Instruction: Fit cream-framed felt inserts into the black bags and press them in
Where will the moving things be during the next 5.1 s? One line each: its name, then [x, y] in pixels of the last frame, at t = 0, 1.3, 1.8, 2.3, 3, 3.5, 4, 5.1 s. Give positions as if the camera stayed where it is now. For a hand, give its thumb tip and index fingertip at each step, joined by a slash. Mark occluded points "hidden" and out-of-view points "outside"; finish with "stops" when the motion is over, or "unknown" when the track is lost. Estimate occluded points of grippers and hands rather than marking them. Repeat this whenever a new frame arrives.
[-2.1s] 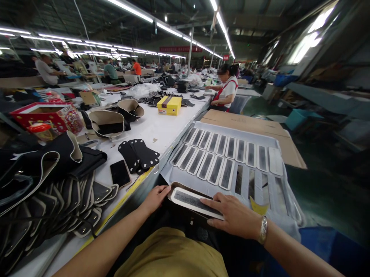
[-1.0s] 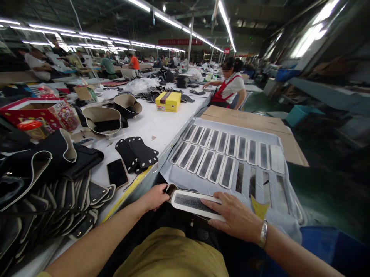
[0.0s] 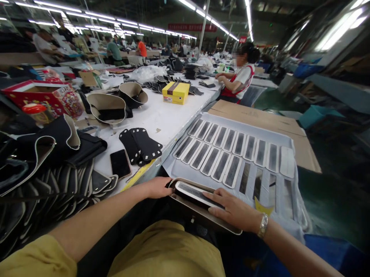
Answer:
cream-framed felt insert: [202, 198] [204, 203] [206, 203] [205, 204] [210, 210] [212, 208] [210, 210] [210, 205]
black bag with cream lining: [198, 215] [200, 217] [200, 216] [200, 219] [205, 226] [204, 224] [203, 222] [204, 220]
left hand: [173, 189]/[176, 186] [170, 192]/[177, 183] [173, 189]/[179, 185] [175, 202]/[174, 204] [181, 207]/[179, 207] [181, 215]/[184, 207] [191, 198]/[194, 185] [193, 197]/[198, 195]
right hand: [211, 208]/[203, 192] [212, 216]/[201, 197] [212, 211]/[200, 196] [209, 215]/[201, 198] [225, 214]/[223, 187] [232, 216]/[231, 216] [229, 219]/[229, 220] [226, 210]/[230, 211]

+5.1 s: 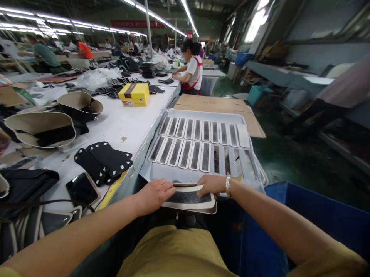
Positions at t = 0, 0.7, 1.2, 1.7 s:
left hand: [168, 196]/[173, 193] [201, 223]/[199, 221] [200, 217]/[203, 213] [201, 219]/[204, 217]

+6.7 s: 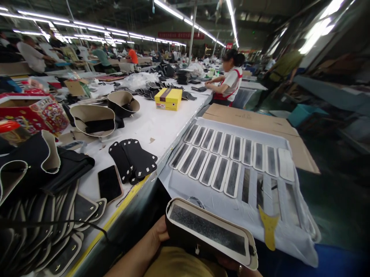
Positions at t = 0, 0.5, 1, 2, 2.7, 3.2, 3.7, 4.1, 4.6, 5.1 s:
cream-framed felt insert: [208, 231] [208, 229] [202, 225] [207, 232] [211, 234] [203, 229] stops
black bag with cream lining: [203, 245] [203, 244] [199, 242] [207, 248] [210, 251] [201, 246] [202, 244] [201, 243] stops
left hand: [180, 217]/[184, 221] [179, 217]/[182, 219] [160, 208]/[159, 207] [226, 274]/[239, 257] [214, 263]/[217, 240] [182, 233]/[191, 233] [205, 249]/[220, 236] [211, 257]/[220, 240] [221, 276]/[228, 243] [220, 254]/[229, 248]

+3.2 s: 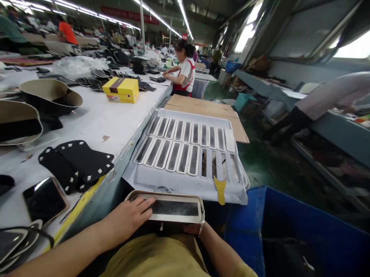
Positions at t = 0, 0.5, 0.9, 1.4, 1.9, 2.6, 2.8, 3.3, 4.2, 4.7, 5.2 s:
black bag with cream lining: [165, 222] [162, 220] [160, 219] stops
left hand: [141, 218]/[151, 215] [164, 223]/[177, 207] [169, 226]/[177, 210] [176, 238]/[183, 210] [176, 222]/[184, 214] [176, 220]/[183, 212] [176, 220]/[183, 212] [175, 220]/[184, 213] [173, 216]/[183, 212] stops

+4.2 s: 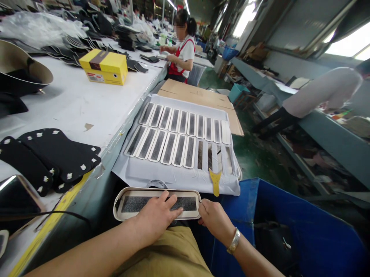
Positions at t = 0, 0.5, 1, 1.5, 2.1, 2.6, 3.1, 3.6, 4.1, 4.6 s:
cream-framed felt insert: [158, 205] [159, 205] [159, 204] [162, 203] [166, 205] stops
left hand: [173, 217]/[183, 210] [172, 218]/[183, 211] [173, 216]/[183, 210] [171, 221]/[183, 210] [123, 198]/[121, 210] [128, 197]/[123, 210] [120, 205]/[109, 216] [124, 199]/[115, 213] [124, 194]/[123, 208] [122, 198]/[122, 210]
right hand: [200, 212]/[197, 216] [201, 201]/[201, 211] [196, 202]/[200, 209] [191, 202]/[197, 209] [195, 200]/[198, 211] [193, 202]/[198, 212] stops

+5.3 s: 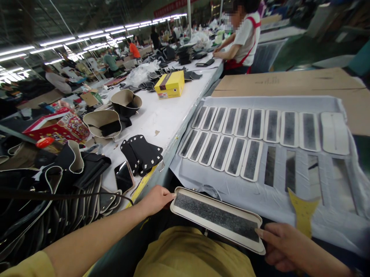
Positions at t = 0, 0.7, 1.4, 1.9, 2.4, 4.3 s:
cream-framed felt insert: [215, 216] [215, 218] [212, 217] [211, 217] [208, 223] [206, 220]
black bag with cream lining: [211, 232] [211, 235] [207, 232] [208, 233] [203, 243] [202, 240]
left hand: [177, 194]/[167, 205] [176, 193]/[172, 202] [178, 200]/[170, 204] [176, 198]/[175, 203] [173, 193]/[177, 190] [178, 176]/[182, 176]
right hand: [249, 229]/[259, 243] [249, 229]/[258, 244] [246, 228]/[259, 243] [252, 229]/[261, 244] [240, 220]/[241, 204] [210, 200]/[199, 186]

